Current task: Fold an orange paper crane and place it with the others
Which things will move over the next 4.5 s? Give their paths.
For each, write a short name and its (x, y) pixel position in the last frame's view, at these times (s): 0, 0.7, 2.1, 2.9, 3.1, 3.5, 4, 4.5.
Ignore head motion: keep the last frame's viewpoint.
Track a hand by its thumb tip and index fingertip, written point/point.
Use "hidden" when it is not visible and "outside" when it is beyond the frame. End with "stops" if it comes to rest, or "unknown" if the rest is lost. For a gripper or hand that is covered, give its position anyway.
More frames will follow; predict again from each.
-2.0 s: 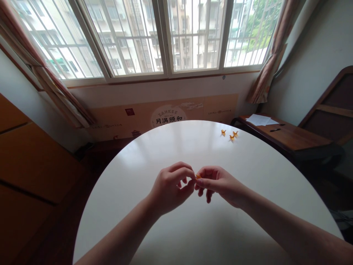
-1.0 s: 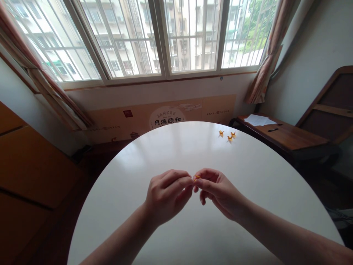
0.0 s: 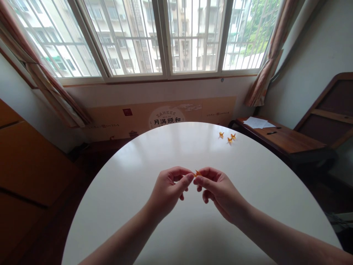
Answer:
orange paper crane: (197, 174) (197, 178) (196, 183) (195, 184) (196, 184) (197, 184) (199, 184) (206, 175)
left hand: (196, 176)/(195, 180) (192, 173)/(190, 177) (194, 181)/(193, 183) (186, 189)/(190, 191) (186, 188)/(192, 192) (190, 186)/(194, 190) (191, 188)/(196, 190) (193, 185)/(197, 188)
right hand: (195, 180)/(196, 179) (199, 170)/(191, 190) (195, 185)/(198, 190) (193, 190)/(194, 192) (193, 189)/(194, 192) (195, 189)/(194, 189) (197, 189)/(196, 188) (199, 181)/(202, 185)

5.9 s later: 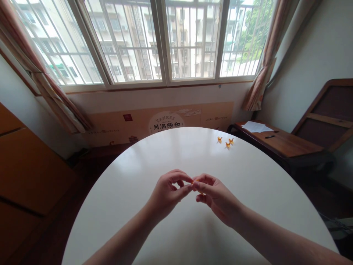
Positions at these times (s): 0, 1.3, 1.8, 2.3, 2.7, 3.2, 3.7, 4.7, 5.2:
orange paper crane: (193, 183) (191, 194) (192, 185) (193, 186) (193, 187) (193, 188) (193, 186) (194, 186) (189, 176)
left hand: (196, 185)/(194, 186) (190, 189)/(187, 190) (193, 182)/(191, 192) (194, 187)/(190, 193) (195, 188)/(191, 196) (194, 188)/(189, 196) (193, 186)/(188, 194) (194, 186)/(189, 194) (188, 180)/(188, 186)
right hand: (193, 185)/(196, 186) (190, 189)/(192, 198) (196, 180)/(198, 188) (193, 182)/(195, 191) (193, 186)/(196, 193) (194, 186)/(198, 193) (195, 184)/(198, 191) (196, 184)/(199, 192) (199, 171)/(198, 175)

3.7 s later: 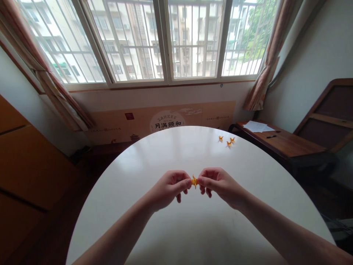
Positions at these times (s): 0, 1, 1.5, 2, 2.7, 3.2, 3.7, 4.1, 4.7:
orange paper crane: (195, 182) (195, 182) (191, 173) (192, 175) (197, 176) (208, 168) (248, 150) (239, 143) (239, 142)
left hand: (195, 182)/(190, 190) (195, 182)/(190, 190) (190, 176)/(189, 183) (192, 180)/(192, 188) (174, 168)/(175, 171) (169, 165)/(171, 164) (172, 169)/(174, 165) stops
right hand: (196, 180)/(199, 187) (197, 180)/(200, 188) (201, 168)/(200, 171) (195, 177)/(195, 179) (200, 173)/(199, 175) (211, 165)/(210, 166) (250, 147)/(250, 147) (241, 141)/(241, 142) (243, 141)/(242, 141)

